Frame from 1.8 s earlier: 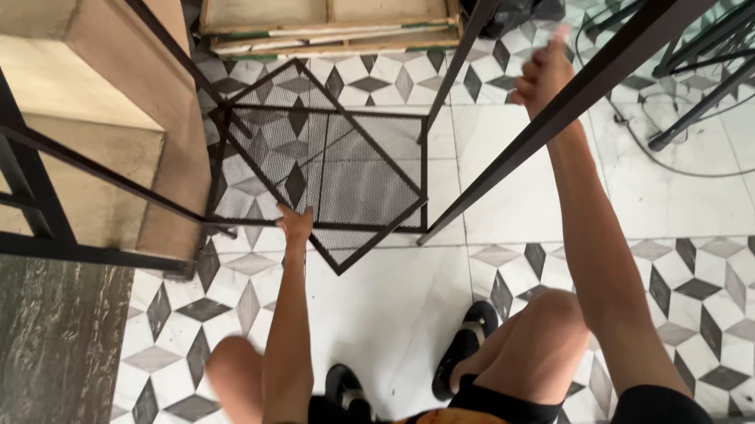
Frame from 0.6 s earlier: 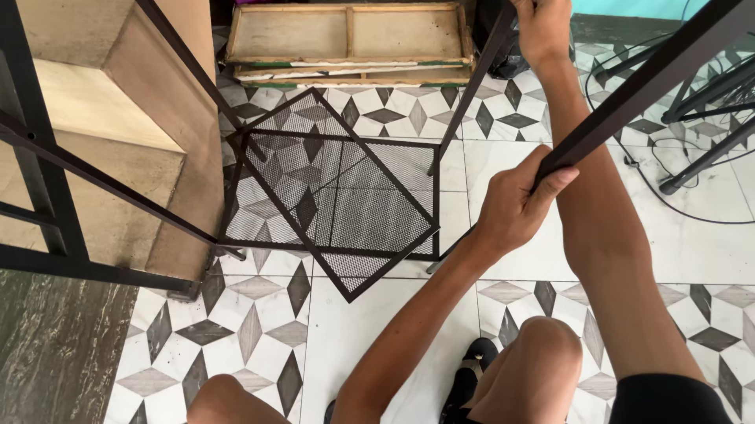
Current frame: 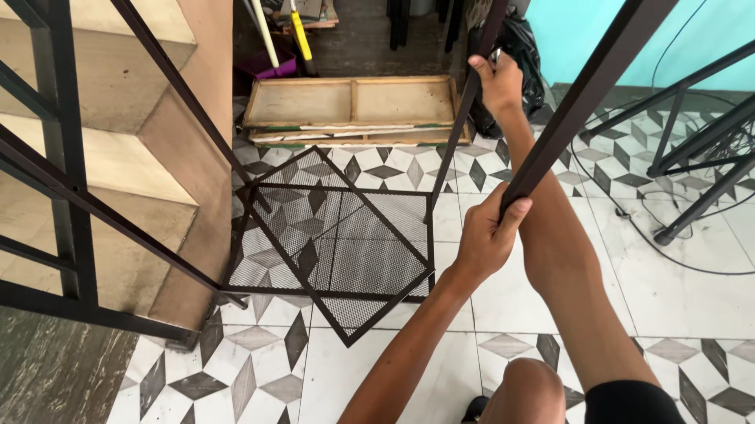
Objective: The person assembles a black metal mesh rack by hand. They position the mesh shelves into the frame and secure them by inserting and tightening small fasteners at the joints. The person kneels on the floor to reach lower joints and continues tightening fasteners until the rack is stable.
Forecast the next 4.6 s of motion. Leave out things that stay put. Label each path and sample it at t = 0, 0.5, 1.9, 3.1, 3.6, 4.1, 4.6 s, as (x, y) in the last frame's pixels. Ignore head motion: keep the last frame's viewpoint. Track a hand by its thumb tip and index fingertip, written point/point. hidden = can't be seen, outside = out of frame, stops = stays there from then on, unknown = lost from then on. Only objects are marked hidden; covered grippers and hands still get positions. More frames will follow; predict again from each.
black mesh shelf panel: (335, 241) (335, 241) (339, 273) (384, 184) (407, 155) (395, 141) (378, 138)
black metal rack frame: (334, 239) (340, 243) (348, 223) stops
small silver hex key: (497, 55) (498, 67) (581, 293) (545, 223) (519, 170) (539, 172) (539, 175)
small black screw: hidden hidden hidden hidden (504, 169) (520, 166) (517, 166)
left hand: (528, 202)/(526, 205) (533, 197)/(533, 202) (345, 340)/(334, 319) (419, 185)/(404, 190) (407, 137)/(383, 135) (407, 125)/(388, 126) (412, 117)/(376, 121)
right hand: (468, 59)/(488, 67) (473, 65)/(492, 81) (580, 296)/(575, 310) (538, 224)/(537, 224) (511, 169)/(510, 187) (528, 168)/(521, 185) (524, 169)/(519, 186)

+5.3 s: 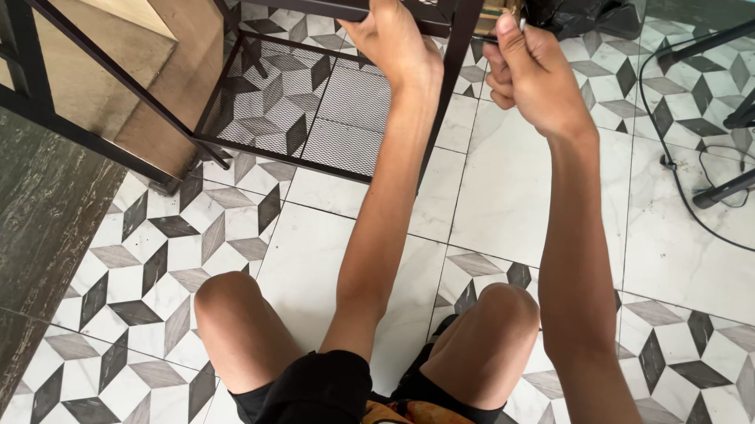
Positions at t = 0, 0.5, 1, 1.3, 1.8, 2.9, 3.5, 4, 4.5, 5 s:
black mesh shelf panel: (354, 7) (381, 15) (387, 23) (388, 32) (395, 38) (329, 38) (299, 22) (277, 5) outside outside
small silver hex key: (523, 26) (519, 33) (542, 47) (545, 66) (540, 57) (534, 73) (524, 81) (504, 85) (502, 59) (508, 65)
small black screw: hidden hidden hidden hidden hidden hidden hidden (471, 50) (474, 40) (479, 36)
left hand: outside outside outside (398, 4)/(371, 3) (406, 10)/(386, 15) (388, 18)/(374, 17) (395, 8)/(374, 12) outside outside outside
right hand: (506, 13)/(506, 66) (483, 27)/(487, 49) (487, 37)/(498, 40) (500, 52)/(506, 54) (510, 45)/(503, 65) (492, 54)/(500, 70) (486, 61)/(496, 81) (478, 53)/(479, 55) (491, 41)/(487, 38) (493, 41)/(489, 40)

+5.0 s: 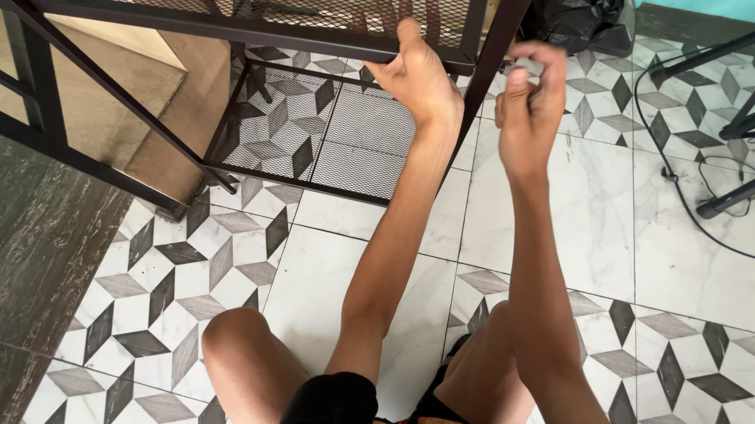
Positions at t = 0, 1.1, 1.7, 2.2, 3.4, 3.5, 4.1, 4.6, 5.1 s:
black mesh shelf panel: (283, 20) (290, 23) (296, 19) (297, 6) (299, 6) (299, 10) (296, 13) stops
small silver hex key: (534, 92) (535, 98) (533, 91) (525, 79) (526, 80) (526, 80) hidden hidden hidden
right hand: (520, 70)/(514, 68) (514, 71)/(517, 84) (513, 65)/(514, 67) (515, 70)/(507, 65) (521, 59)/(511, 81) (515, 68)/(510, 66) (503, 55)/(486, 62) (508, 53)/(488, 75) (531, 44)/(498, 76)

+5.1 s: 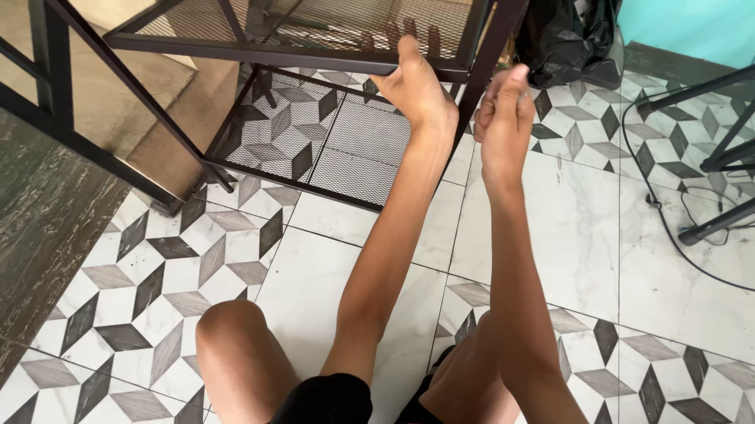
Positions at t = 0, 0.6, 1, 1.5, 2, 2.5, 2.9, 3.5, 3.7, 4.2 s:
black mesh shelf panel: (313, 29) (304, 48) (318, 48) (382, 56) (268, 230) stops
black metal rack frame: (328, 135) (328, 135) (331, 133) (327, 130) (285, 266) stops
left hand: (412, 40)/(382, 34) (418, 39)/(379, 39) (431, 46)/(389, 48) (429, 44)/(391, 59) (383, 103)/(379, 111) (441, 230)/(445, 229) outside unknown
right hand: (520, 70)/(490, 97) (507, 78)/(476, 83) (495, 81)/(492, 62) (504, 85)/(493, 72) (513, 133)/(491, 122) (475, 208)/(454, 203) outside unknown

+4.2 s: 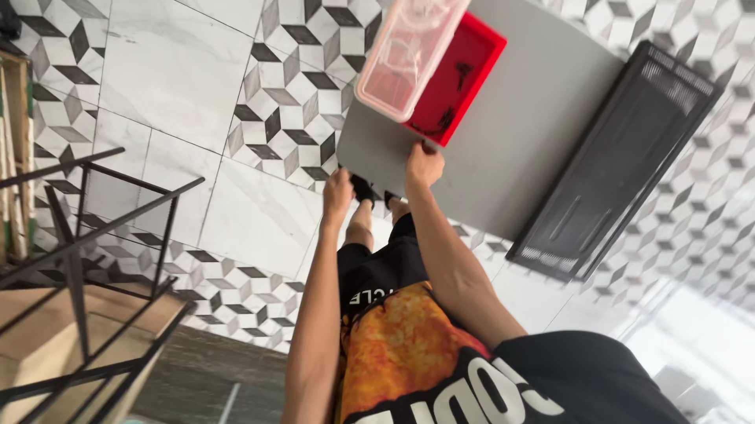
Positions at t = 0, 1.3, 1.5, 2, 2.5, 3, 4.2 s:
black mesh shelf panel: (71, 269) (71, 269) (71, 269) (71, 269) (71, 269) (71, 269) (136, 255)
black metal rack frame: (118, 241) (118, 241) (118, 241) (118, 241) (118, 241) (118, 241) (162, 210)
small black screw: hidden (99, 267) (113, 258) hidden hidden hidden hidden
left hand: (345, 172)/(351, 180) (85, 260)/(111, 248) (115, 288)/(135, 269) (179, 261)/(184, 241) (171, 246)/(161, 233) (117, 226)/(139, 230) (93, 222)/(78, 218)
right hand: (422, 134)/(424, 141) (96, 268)/(104, 262) (108, 263)/(127, 256) (59, 241)/(81, 216) (55, 206)/(64, 180) (68, 201)/(41, 188) (93, 192)/(89, 188)

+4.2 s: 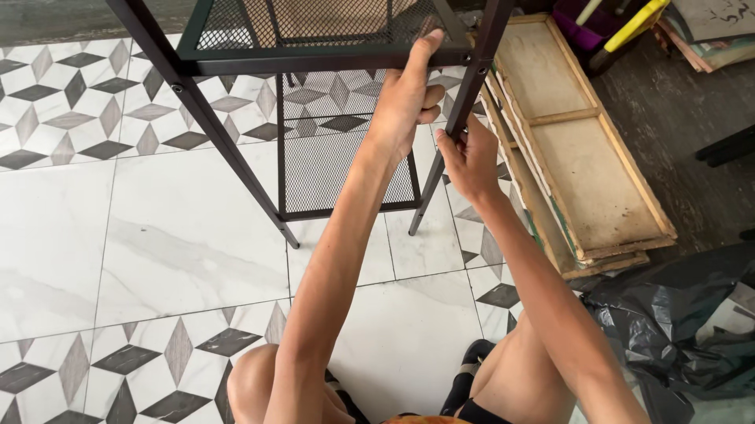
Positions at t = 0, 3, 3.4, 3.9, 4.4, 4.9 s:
black mesh shelf panel: (321, 26) (330, 57) (432, 67) (379, 69) (362, 73) (354, 82)
left hand: (431, 38)/(443, 52) (458, 59)/(461, 42) (471, 71)/(473, 68) (476, 66)/(478, 83) (473, 68)/(487, 83) (471, 74)/(487, 80)
right hand: (439, 131)/(446, 133) outside/(549, 11) (500, 99)/(509, 93) (497, 91)/(512, 98) (496, 99)/(515, 106) (488, 92)/(507, 97)

